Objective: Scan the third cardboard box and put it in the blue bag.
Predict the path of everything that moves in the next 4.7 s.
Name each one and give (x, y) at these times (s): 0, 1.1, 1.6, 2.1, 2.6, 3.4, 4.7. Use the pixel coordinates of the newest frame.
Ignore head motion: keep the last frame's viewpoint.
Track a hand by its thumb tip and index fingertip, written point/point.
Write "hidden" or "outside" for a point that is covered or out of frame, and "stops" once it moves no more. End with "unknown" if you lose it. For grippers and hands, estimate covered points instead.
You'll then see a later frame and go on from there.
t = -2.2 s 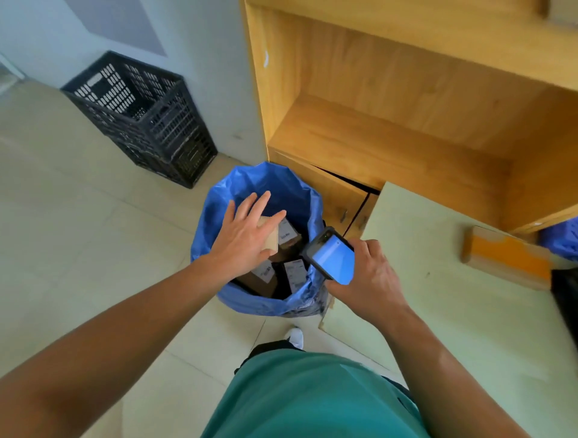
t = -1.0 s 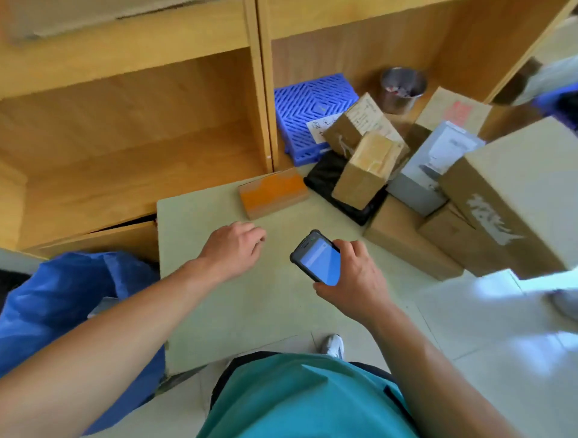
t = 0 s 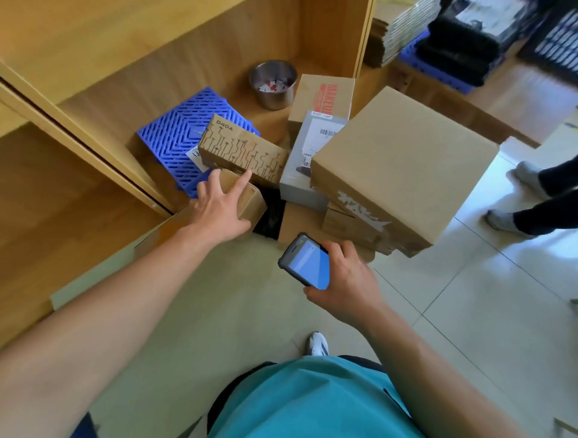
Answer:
black handheld scanner: (307, 263) (236, 316) (227, 332) (218, 339) (185, 357) outside outside
small cardboard box with large white label: (237, 199) (203, 316) (205, 314) (182, 314) (138, 342) outside outside
left hand: (249, 223)/(247, 171) (196, 370)/(182, 317) (193, 361)/(166, 306) (173, 364)/(138, 307) (126, 396)/(91, 340) outside outside
right hand: (304, 290)/(320, 245) (242, 343)/(246, 295) (233, 361)/(236, 308) (228, 366)/(226, 313) (198, 384)/(192, 328) outside outside

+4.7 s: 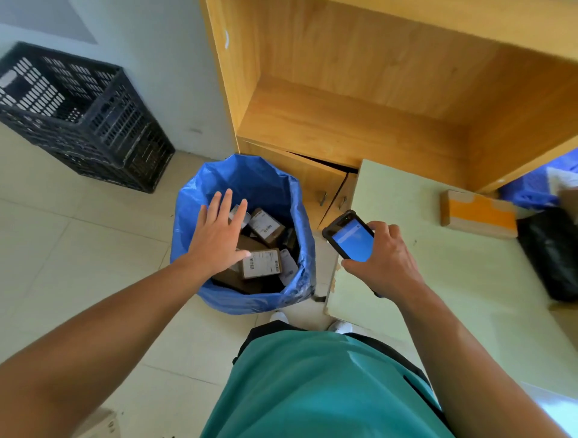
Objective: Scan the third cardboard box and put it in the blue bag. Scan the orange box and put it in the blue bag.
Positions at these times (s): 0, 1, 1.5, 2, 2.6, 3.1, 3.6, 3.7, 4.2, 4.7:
black handheld scanner: (351, 238) (568, 299) outside outside (572, 315) (553, 306) (514, 299) (500, 293) (380, 262) (330, 253)
flat box with orange tape: (479, 214) (479, 214) (486, 217) (470, 230) (477, 237) (462, 237) (437, 226) (424, 222) (299, 207) (225, 194)
left hand: (251, 254)/(241, 198) (466, 252)/(483, 219) (472, 237)/(505, 208) (460, 258)/(487, 233) (464, 257)/(502, 253) (445, 252)/(460, 245) (421, 255)/(434, 240) (408, 252)/(421, 234) (273, 247)/(289, 223) (203, 239)/(219, 215)
right hand: (344, 261)/(368, 225) (561, 319)/outside outside outside (570, 337)/outside (549, 329)/(566, 303) (509, 319)/(529, 301) (496, 314)/(515, 295) (377, 284)/(395, 257) (328, 274)/(346, 247)

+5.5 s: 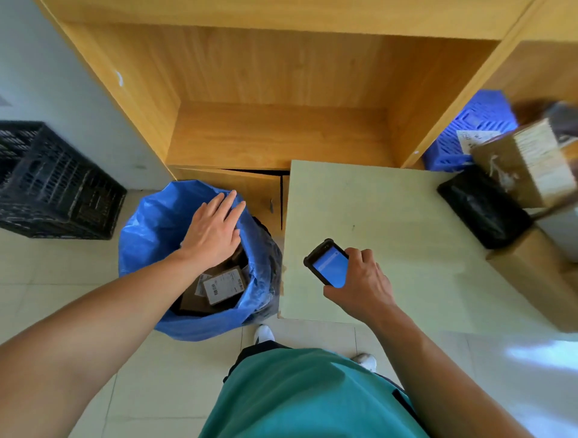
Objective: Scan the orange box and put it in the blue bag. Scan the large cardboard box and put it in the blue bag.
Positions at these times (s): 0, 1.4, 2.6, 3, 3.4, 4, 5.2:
black handheld scanner: (330, 265) outside outside (525, 314) (441, 305) (348, 279) (262, 264)
large cardboard box with torn sticker: outside outside outside (455, 197) (357, 220) (280, 190) (230, 275)
left hand: (235, 232)/(238, 205) outside outside (535, 192)/(533, 186) (419, 197)/(411, 191) (305, 165)/(307, 161) (150, 237)/(166, 214)
right hand: (327, 287)/(346, 255) outside (577, 367)/outside (517, 336)/(542, 313) (434, 326)/(455, 300) (342, 302)/(366, 276) (263, 285)/(278, 255)

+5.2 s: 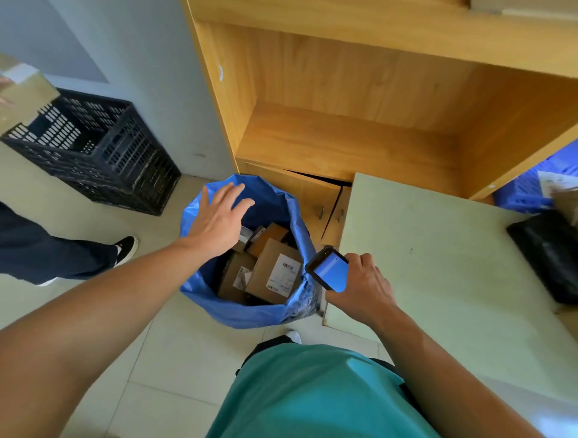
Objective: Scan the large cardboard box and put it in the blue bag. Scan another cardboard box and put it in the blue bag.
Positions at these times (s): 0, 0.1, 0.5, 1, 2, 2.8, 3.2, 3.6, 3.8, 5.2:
black handheld scanner: (330, 270) (340, 275) (410, 310) outside outside outside outside outside outside (446, 279)
medium cardboard box with white label: outside outside outside outside outside outside outside outside outside (316, 194)
left hand: (225, 223)/(243, 205) (245, 224)/(260, 205) (351, 231)/(360, 212) (529, 280)/(550, 263) outside outside outside outside outside (305, 238)/(315, 207)
right hand: (329, 291)/(345, 265) (337, 296)/(355, 272) (406, 332)/(426, 307) outside outside outside outside outside outside (438, 301)/(463, 272)

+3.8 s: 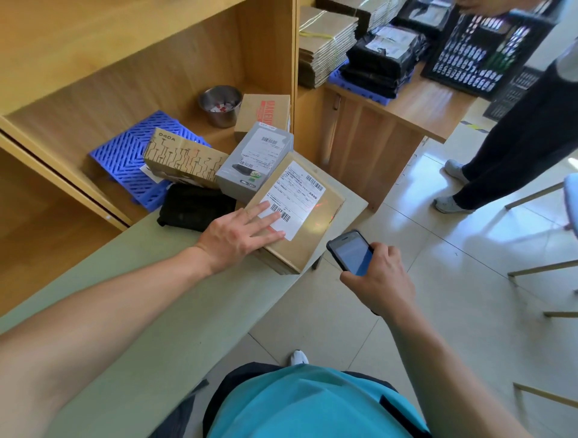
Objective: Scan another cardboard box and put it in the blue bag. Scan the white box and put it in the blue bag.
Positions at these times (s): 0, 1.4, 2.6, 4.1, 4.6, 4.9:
black handheld scanner: (352, 254) (3, 416) outside (334, 243) (329, 241) (330, 238)
medium cardboard box with white label: (294, 208) outside outside stops
gray-white product box: (255, 160) (255, 160) (255, 160) (255, 160) (259, 160) (263, 180)
left hand: (253, 226)/(280, 228) outside outside (258, 197)/(251, 159) (270, 192)/(253, 156) (254, 225)/(250, 174)
right hand: (342, 271)/(369, 250) outside/(25, 383) outside (327, 260)/(350, 236) (320, 257)/(345, 234) (322, 255)/(347, 229)

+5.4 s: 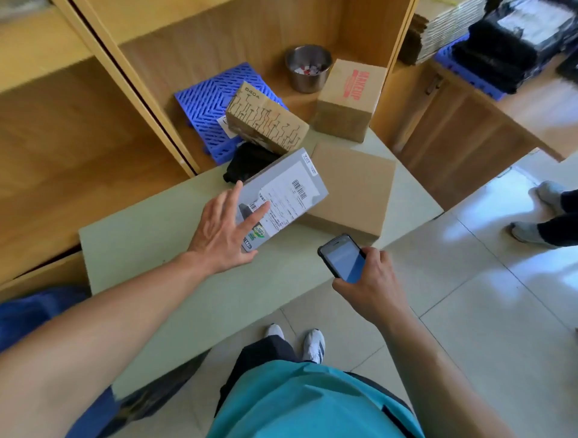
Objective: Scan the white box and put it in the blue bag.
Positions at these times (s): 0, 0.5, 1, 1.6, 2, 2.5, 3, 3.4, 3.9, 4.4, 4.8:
black handheld scanner: (344, 259) (237, 274) (83, 354) outside (35, 366) (54, 356) (31, 353) outside outside (73, 338) (265, 309)
gray-white product box: (278, 197) (183, 231) (48, 333) outside (51, 348) (54, 330) (58, 334) (58, 334) (58, 334) hidden hidden
left hand: (253, 254)/(262, 200) (146, 306)/(139, 250) (14, 425)/outside outside (49, 389)/(8, 372) (53, 334)/(22, 335) (24, 357)/outside outside outside (41, 309)/(15, 265) (217, 262)/(209, 214)
right hand: (333, 280)/(361, 251) (231, 300)/(254, 263) (78, 383)/(100, 333) outside/(11, 385) (31, 389)/(44, 349) (52, 377)/(61, 341) (27, 376)/(40, 336) outside outside (63, 373)/(99, 317) (248, 340)/(289, 298)

